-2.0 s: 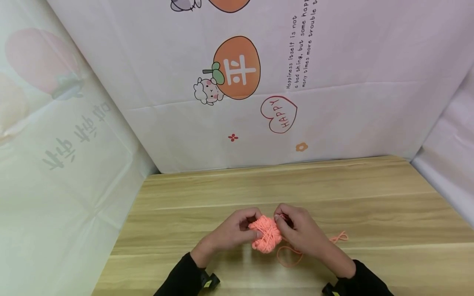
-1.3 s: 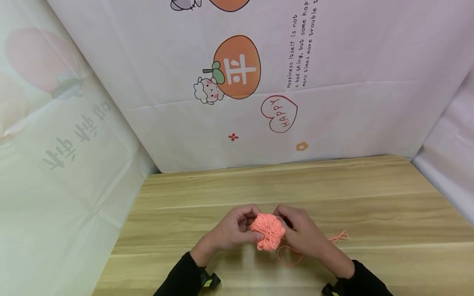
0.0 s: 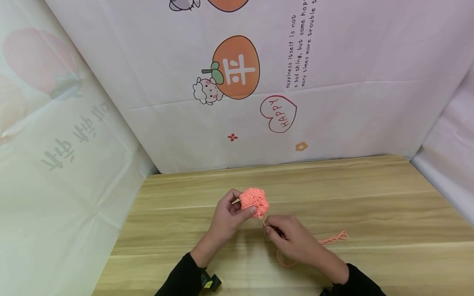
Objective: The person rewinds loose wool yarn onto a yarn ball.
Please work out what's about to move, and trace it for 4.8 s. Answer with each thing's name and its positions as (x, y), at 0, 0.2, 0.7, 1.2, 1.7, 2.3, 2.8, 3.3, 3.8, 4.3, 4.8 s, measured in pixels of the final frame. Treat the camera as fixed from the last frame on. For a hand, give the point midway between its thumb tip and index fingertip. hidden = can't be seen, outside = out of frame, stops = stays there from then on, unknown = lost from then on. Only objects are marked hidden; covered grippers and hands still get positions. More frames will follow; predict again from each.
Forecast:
coral pink yarn ball: (255, 202) (254, 202) (257, 209) (263, 218) (266, 226) (269, 232) (273, 236) (274, 238) (271, 231) (264, 218) (258, 207)
left hand: (255, 206) (255, 206) (260, 212) (267, 216) (269, 222) (271, 227) (272, 231) (273, 232) (268, 227) (261, 217) (257, 209)
right hand: (271, 232) (271, 233) (273, 230) (278, 226) (279, 223) (282, 220) (283, 219) (282, 219) (278, 223) (273, 225) (274, 232)

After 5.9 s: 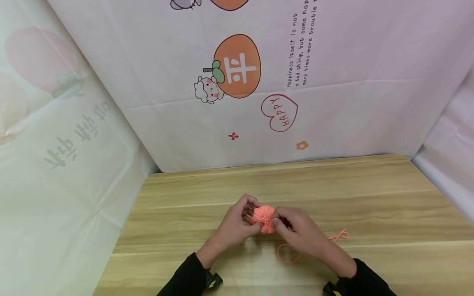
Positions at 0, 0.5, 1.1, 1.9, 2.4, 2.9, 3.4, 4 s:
coral pink yarn ball: (264, 219) (267, 227) (273, 234) (273, 232) (268, 222) (264, 211) (258, 204) (261, 211)
left hand: (264, 216) (268, 223) (272, 229) (272, 227) (267, 219) (262, 210) (257, 204) (259, 211)

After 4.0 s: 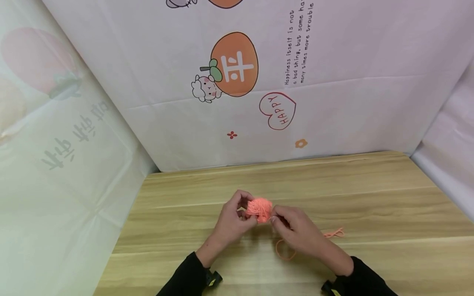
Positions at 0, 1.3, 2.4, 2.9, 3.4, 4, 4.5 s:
coral pink yarn ball: (260, 210) (272, 237) (266, 223) (260, 207) (257, 205) (262, 214) (264, 224)
left hand: (258, 210) (272, 232) (264, 219) (259, 207) (256, 204) (261, 212) (266, 221)

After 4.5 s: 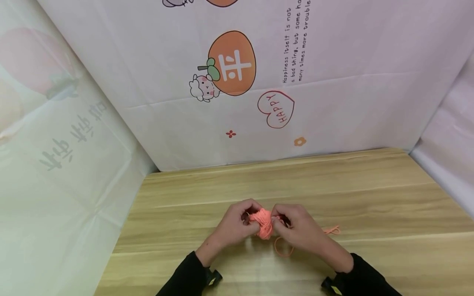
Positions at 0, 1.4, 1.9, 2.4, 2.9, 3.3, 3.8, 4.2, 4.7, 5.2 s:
coral pink yarn ball: (263, 223) (271, 233) (265, 219) (258, 206) (255, 203) (259, 209) (263, 222) (267, 231) (269, 237) (270, 237)
left hand: (265, 220) (268, 226) (261, 217) (255, 206) (253, 203) (257, 209) (263, 219) (267, 226) (269, 232) (268, 230)

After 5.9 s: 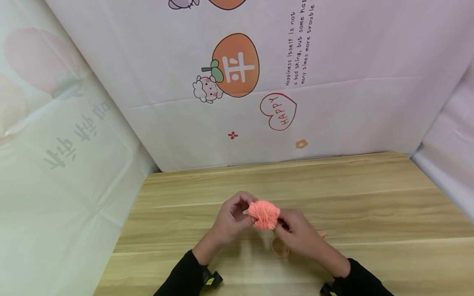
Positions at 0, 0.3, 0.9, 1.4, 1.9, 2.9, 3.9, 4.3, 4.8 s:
coral pink yarn ball: (264, 215) (259, 204) (261, 208) (264, 224) (266, 235) (270, 246) (264, 219) (261, 208) (259, 205)
left hand: (260, 213) (257, 204) (258, 208) (264, 222) (267, 231) (268, 239) (260, 215) (257, 206) (256, 204)

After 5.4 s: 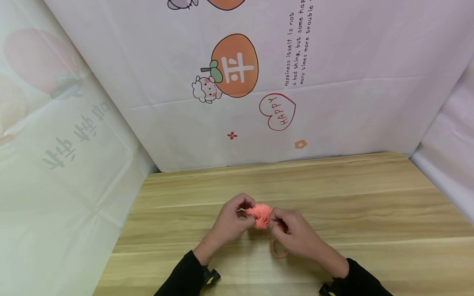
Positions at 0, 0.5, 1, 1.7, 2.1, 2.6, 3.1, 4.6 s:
coral pink yarn ball: (261, 215) (264, 232) (268, 241) (267, 242) (263, 229) (259, 212) (258, 209) (266, 243)
left hand: (258, 213) (264, 227) (267, 234) (265, 233) (260, 222) (254, 208) (254, 207) (265, 236)

